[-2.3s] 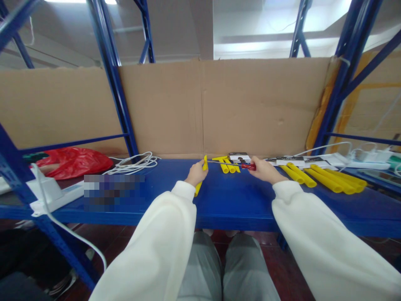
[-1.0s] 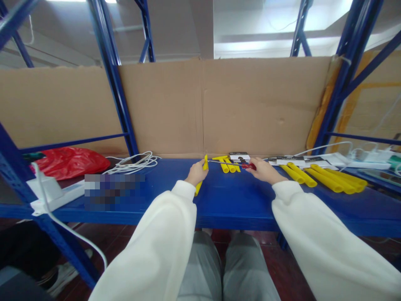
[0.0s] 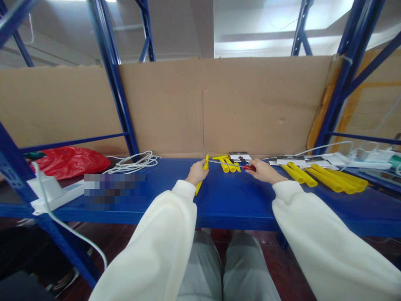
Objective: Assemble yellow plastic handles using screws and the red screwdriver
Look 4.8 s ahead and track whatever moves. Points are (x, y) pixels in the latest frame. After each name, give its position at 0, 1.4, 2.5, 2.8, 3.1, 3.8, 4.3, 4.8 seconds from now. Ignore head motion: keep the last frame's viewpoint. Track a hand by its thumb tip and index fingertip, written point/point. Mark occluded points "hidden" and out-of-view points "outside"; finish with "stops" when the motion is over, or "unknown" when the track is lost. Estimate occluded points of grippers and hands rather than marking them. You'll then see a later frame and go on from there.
yellow T-shaped plastic handle: (202, 177) (202, 177) (202, 178) (204, 175) (209, 171) (211, 170) (212, 171) (208, 171)
red screwdriver: (244, 167) (246, 167) (244, 177) stops
left hand: (206, 170)/(206, 161) (207, 170)/(208, 160) (207, 170)/(208, 161) (209, 169)/(210, 158) (214, 169)/(219, 158) (217, 171)/(223, 160) (219, 173)/(224, 162) (214, 167)/(218, 157)
right hand: (246, 168)/(247, 169) (246, 169)/(246, 169) (243, 180)/(243, 179) (237, 173)/(235, 172) (221, 163)/(220, 164) (220, 160)/(224, 164) (220, 163)/(226, 164) (230, 159)/(231, 161)

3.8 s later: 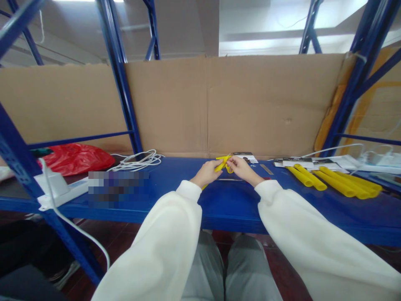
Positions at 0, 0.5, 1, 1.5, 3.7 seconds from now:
flat metal scraper blade: (266, 169) (266, 169) (266, 169) (267, 169) (261, 162)
right hand: (224, 160)/(228, 164) (225, 163)/(230, 164) (234, 160)/(235, 161) (261, 170)/(264, 172) (257, 160)/(257, 160)

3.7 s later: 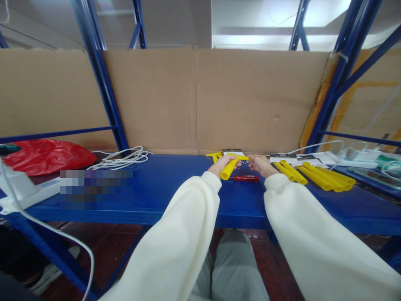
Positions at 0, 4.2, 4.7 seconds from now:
flat metal scraper blade: (249, 159) (255, 165) hidden
right hand: (245, 157)/(246, 157) (254, 163)/(260, 163) (237, 158)/(231, 150)

